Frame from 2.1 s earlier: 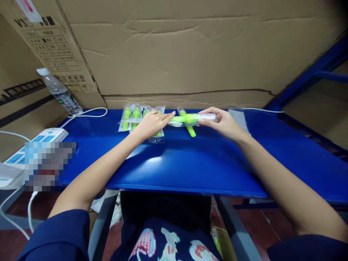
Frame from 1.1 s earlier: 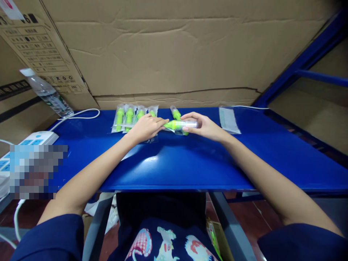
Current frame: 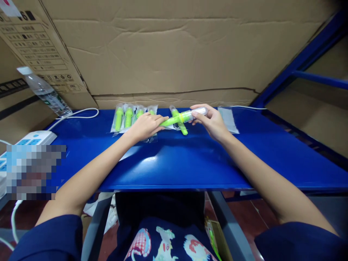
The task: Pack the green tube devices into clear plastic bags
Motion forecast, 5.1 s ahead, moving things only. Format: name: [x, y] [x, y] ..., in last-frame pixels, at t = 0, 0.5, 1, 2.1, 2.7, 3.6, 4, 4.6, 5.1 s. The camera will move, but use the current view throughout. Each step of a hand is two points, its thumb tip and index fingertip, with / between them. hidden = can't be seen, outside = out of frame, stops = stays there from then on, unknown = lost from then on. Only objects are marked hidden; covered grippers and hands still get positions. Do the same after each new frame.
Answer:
green tube device with clear cap: [181, 117] [180, 119] [171, 124] [159, 129] [153, 129] [153, 129] [155, 131] stops
left hand: [165, 127]/[168, 119] [163, 126]/[165, 118] [163, 127]/[169, 120] [168, 130]/[170, 125] [171, 133]/[175, 131] [169, 137]/[171, 129] [168, 139]/[175, 133] [170, 139]/[175, 133] [171, 137]/[172, 133]
right hand: [191, 113]/[191, 109] [190, 116]/[190, 113] [183, 126]/[183, 120] [180, 132]/[176, 127] [176, 134]/[177, 129] [182, 126]/[179, 129] [180, 128]/[177, 132] [176, 133]/[175, 128] [175, 134]/[175, 126]

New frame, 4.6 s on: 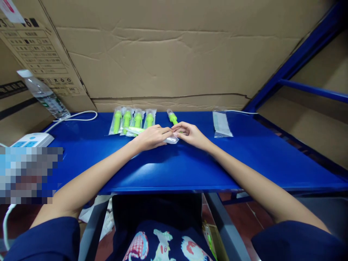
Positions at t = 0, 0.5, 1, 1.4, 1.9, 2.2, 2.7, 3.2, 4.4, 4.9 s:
green tube device with clear cap: [153, 134] [153, 132] [154, 127] [155, 125] [155, 131] [155, 130] [154, 128] [154, 131] stops
clear plastic bag with paper insert: [152, 135] [151, 132] [153, 128] [154, 126] [154, 131] [154, 130] [153, 128] [153, 131] [153, 130] [155, 132]
left hand: [167, 141]/[172, 136] [169, 140]/[169, 135] [168, 133]/[171, 135] [170, 135]/[170, 138] [173, 141]/[171, 136] [169, 132]/[169, 135] [168, 129]/[165, 130] [172, 132]/[167, 131] [170, 134]/[171, 131] [171, 138]/[172, 133]
right hand: [173, 136]/[172, 131] [172, 137]/[172, 129] [176, 127]/[173, 129] [175, 128]/[173, 141] [174, 129]/[177, 138] [176, 125]/[175, 135] [173, 135]/[169, 129] [176, 138]/[175, 143] [177, 134]/[173, 135] [168, 140]/[165, 128]

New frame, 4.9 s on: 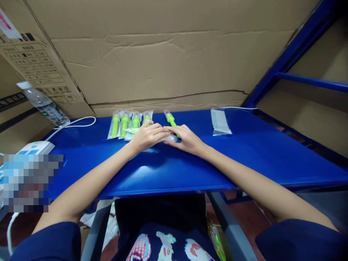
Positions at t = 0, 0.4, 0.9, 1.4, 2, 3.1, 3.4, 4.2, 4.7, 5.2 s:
green tube device with clear cap: [153, 133] [158, 132] [158, 143] [170, 146] [162, 130] [156, 121] stops
clear plastic bag with paper insert: [151, 134] [154, 133] [155, 147] [169, 152] [164, 135] [157, 122] stops
green tube device with clear cap: [172, 122] [172, 122] [172, 122] [174, 122] [189, 121] [185, 126] stops
clear plastic bag with paper insert: [220, 121] [220, 121] [220, 121] [220, 121] [220, 121] [220, 121] [220, 122] [172, 106] [159, 118] [150, 130]
left hand: [168, 140]/[170, 134] [149, 123]/[147, 126] [155, 139]/[158, 136] [171, 156]/[176, 144] [169, 145]/[169, 130] [172, 139]/[173, 135] [174, 133]/[174, 130] [163, 120]/[165, 117] [153, 132]/[153, 132] [142, 124]/[141, 119]
right hand: [166, 142]/[162, 129] [173, 132]/[167, 124] [177, 135]/[166, 132] [178, 132]/[173, 124] [187, 132]/[187, 122] [220, 116]/[230, 116] [217, 126]/[226, 125] [181, 111]/[181, 96] [175, 107]/[174, 103] [173, 129]/[175, 127]

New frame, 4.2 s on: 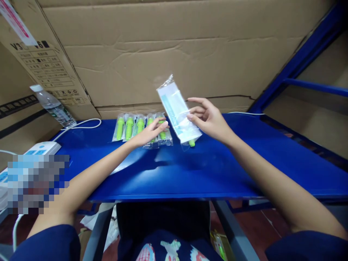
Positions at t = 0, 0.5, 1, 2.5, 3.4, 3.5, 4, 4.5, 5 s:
green tube device with clear cap: [192, 142] [192, 142] [192, 142] [190, 131] [190, 135] [190, 134] [184, 127] [167, 135] [166, 137]
clear plastic bag with paper insert: [178, 112] [164, 123] [155, 135] [148, 138] [140, 136] [141, 136] [141, 137] [142, 140] [141, 149]
left hand: [167, 125]/[170, 122] [158, 137]/[158, 136] [147, 128]/[145, 122] [159, 140]/[158, 128] [152, 136]/[151, 125] [152, 136]/[151, 126] [153, 138]/[152, 127] [158, 140]/[156, 130] [158, 141]/[156, 139]
right hand: [187, 116]/[186, 101] [180, 112]/[179, 108] [177, 134]/[179, 131] [193, 130]/[184, 129] [201, 131]/[189, 127] [202, 132]/[189, 129] [191, 130]/[187, 122] [174, 139]/[173, 130] [172, 139]/[171, 131]

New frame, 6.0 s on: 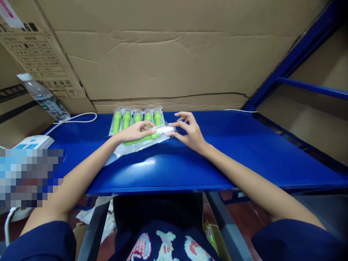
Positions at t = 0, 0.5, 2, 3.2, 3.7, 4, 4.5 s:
green tube device with clear cap: [150, 136] [145, 140] [155, 151] [168, 154] stops
clear plastic bag with paper insert: [140, 142] [140, 145] [155, 154] [172, 159] stops
left hand: [157, 132]/[157, 130] [160, 139]/[161, 134] [167, 123]/[166, 131] [162, 126]/[159, 123] [161, 121]/[160, 125] [165, 128]/[160, 127] [163, 127]/[157, 124]
right hand: [169, 132]/[169, 126] [162, 139]/[165, 132] [163, 129]/[166, 130] [168, 129]/[166, 126] [168, 129]/[168, 128] [169, 123]/[168, 130] [165, 129]/[166, 131]

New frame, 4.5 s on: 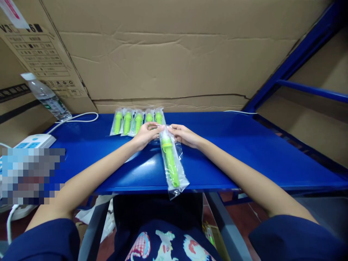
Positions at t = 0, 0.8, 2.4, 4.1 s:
green tube device with clear cap: [170, 156] [170, 155] hidden [181, 126]
clear plastic bag with paper insert: [173, 161] [174, 159] hidden [183, 128]
bagged green tube device: [117, 122] [117, 122] [120, 123] [133, 127]
bagged green tube device: [128, 122] [128, 122] [128, 123] [142, 127]
bagged green tube device: [139, 122] [139, 122] [139, 123] [152, 127]
left hand: [164, 127]/[158, 125] [166, 127]/[167, 132] [128, 119]/[122, 112] [111, 119]/[110, 119]

